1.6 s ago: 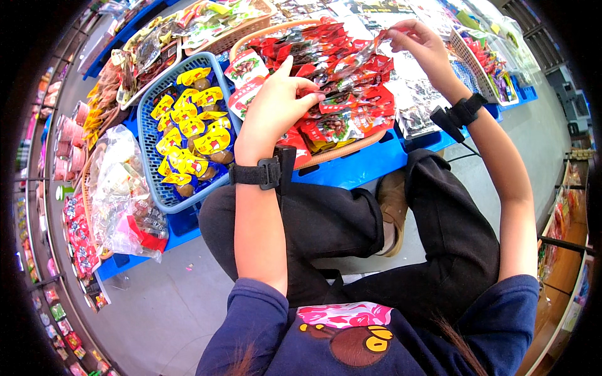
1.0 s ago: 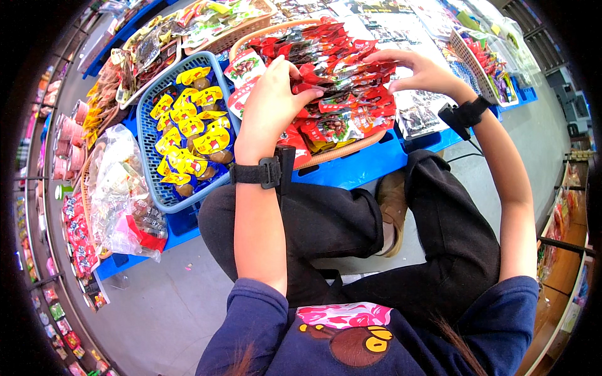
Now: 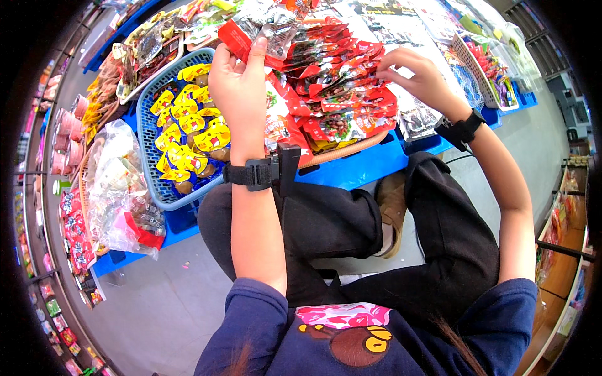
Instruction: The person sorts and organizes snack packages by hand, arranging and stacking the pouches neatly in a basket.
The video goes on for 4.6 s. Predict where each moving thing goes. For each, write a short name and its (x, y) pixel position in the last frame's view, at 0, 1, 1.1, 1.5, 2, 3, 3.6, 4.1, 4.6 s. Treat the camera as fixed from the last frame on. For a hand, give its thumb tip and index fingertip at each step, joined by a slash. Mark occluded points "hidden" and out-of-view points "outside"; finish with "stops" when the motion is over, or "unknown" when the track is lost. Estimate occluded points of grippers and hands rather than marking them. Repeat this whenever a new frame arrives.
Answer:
bunch of red and white snack pouches: (268, 28) (282, 28) (283, 29) (284, 30) (281, 32) (259, 35) stops
right hand: (381, 75)/(379, 67) (364, 80)/(355, 75) (365, 80)/(355, 74) (364, 92)/(357, 78) (335, 91)/(339, 79) (365, 77)/(349, 68) (363, 69)/(350, 59) (353, 72)/(337, 63) (361, 54)/(349, 45)

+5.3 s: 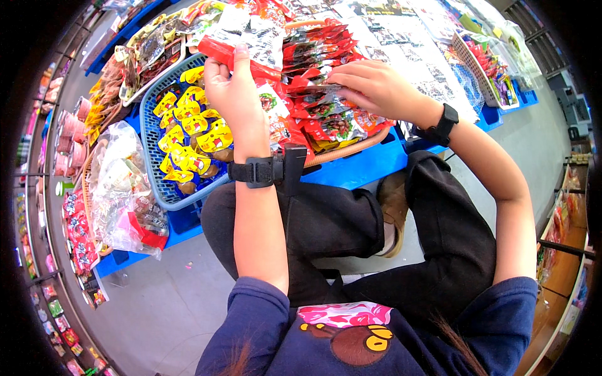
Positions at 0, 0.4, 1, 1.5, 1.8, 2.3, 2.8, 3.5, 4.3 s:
bunch of red and white snack pouches: (246, 36) (231, 42) (261, 45) (261, 48) (260, 49) (261, 53) (207, 41) (215, 63) (237, 45)
red snack pouch with food picture: (320, 86) (319, 86) (322, 84) (322, 85) (322, 84) (323, 84) (325, 84) (325, 84) (340, 36)
left hand: (241, 43)/(235, 42) (224, 51)/(219, 51) (278, 58)/(268, 70) (288, 67)/(274, 61) (281, 65)/(271, 63) (281, 65)/(266, 61) (212, 63)/(212, 56) (218, 70)/(227, 61) (217, 54)/(228, 47)

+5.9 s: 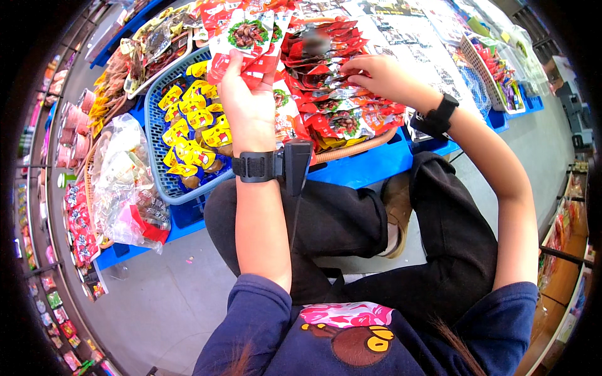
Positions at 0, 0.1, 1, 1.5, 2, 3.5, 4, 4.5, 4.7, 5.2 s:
right hand: (351, 76)/(347, 66) (349, 76)/(345, 67) (357, 71)/(356, 58) (356, 68)/(348, 60) (352, 92)/(340, 82) (364, 77)/(362, 67) (365, 82)/(339, 70) (362, 87)/(326, 90) (361, 85)/(327, 86) (354, 96)/(340, 78)

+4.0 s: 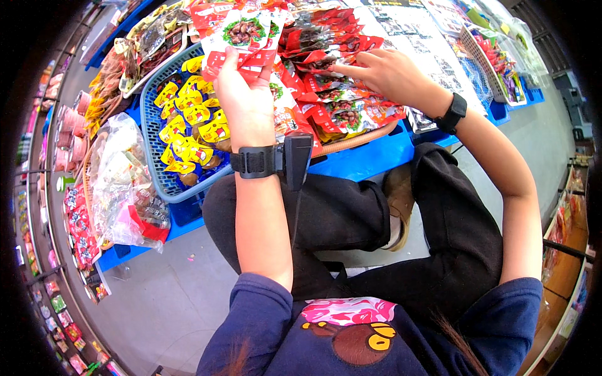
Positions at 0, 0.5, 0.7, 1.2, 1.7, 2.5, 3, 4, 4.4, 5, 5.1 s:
right hand: (363, 72)/(337, 61) (360, 78)/(323, 82) (359, 75)/(324, 77) (353, 87)/(338, 69) (359, 100)/(340, 74) (356, 145)/(330, 89) (353, 130)/(330, 91) (365, 50)/(366, 45) (358, 63)/(358, 59) (334, 78)/(321, 50) (332, 81)/(318, 53)

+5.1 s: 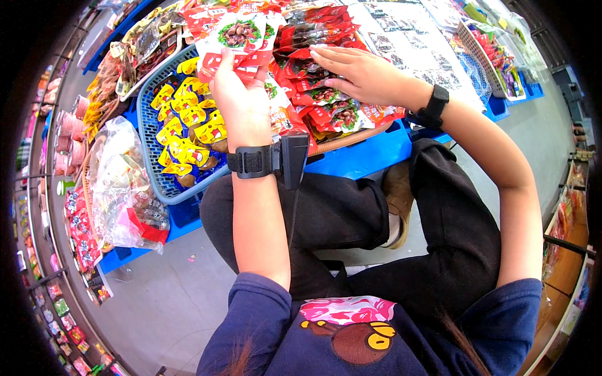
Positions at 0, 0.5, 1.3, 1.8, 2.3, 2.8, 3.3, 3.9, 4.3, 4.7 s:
bunch of red and white snack pouches: (220, 26) (222, 25) (227, 25) (267, 29) (275, 31) (272, 36) (270, 30) (265, 34) (257, 38) (251, 37)
red snack pouch with food picture: (238, 37) (240, 37) (246, 35) (302, 43) (312, 44) (321, 45) (324, 68) (325, 56) (326, 48) (327, 102)
left hand: (225, 45)/(226, 40) (226, 46)/(227, 40) (232, 44)/(233, 42) (290, 40)/(276, 30) (273, 29)/(275, 27) (269, 29)/(277, 27) (291, 35)/(288, 30) (281, 40)/(275, 32) (259, 37)/(259, 30) (243, 41)/(242, 32)
right hand: (329, 79)/(314, 50) (329, 79)/(316, 54) (327, 77)/(310, 56) (344, 53)/(327, 15) (344, 60)/(326, 25) (353, 60)/(338, 34) (354, 75)/(328, 47) (356, 66)/(341, 37) (365, 58)/(346, 34) (355, 97)/(350, 82)

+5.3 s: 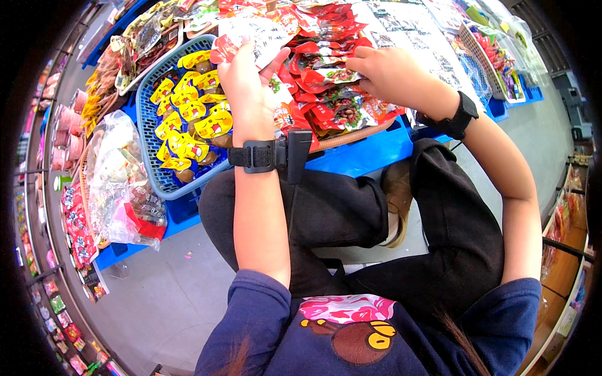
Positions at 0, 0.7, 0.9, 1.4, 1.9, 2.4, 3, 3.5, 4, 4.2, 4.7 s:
red snack pouch with food picture: (329, 75) (330, 69) (332, 65) (329, 45) (326, 59) stops
red snack pouch with clear back: hidden hidden hidden hidden hidden (364, 19) (318, 44) (312, 43) (319, 41) stops
right hand: (363, 76)/(356, 63) (364, 72)/(348, 54) (364, 70)/(349, 53) (363, 56)/(349, 39) (352, 63)/(339, 50) (364, 36)/(366, 25) (361, 58)/(341, 50) (350, 60)/(331, 49) (353, 59)/(341, 42) (352, 56)/(341, 48) (344, 49)/(333, 39)

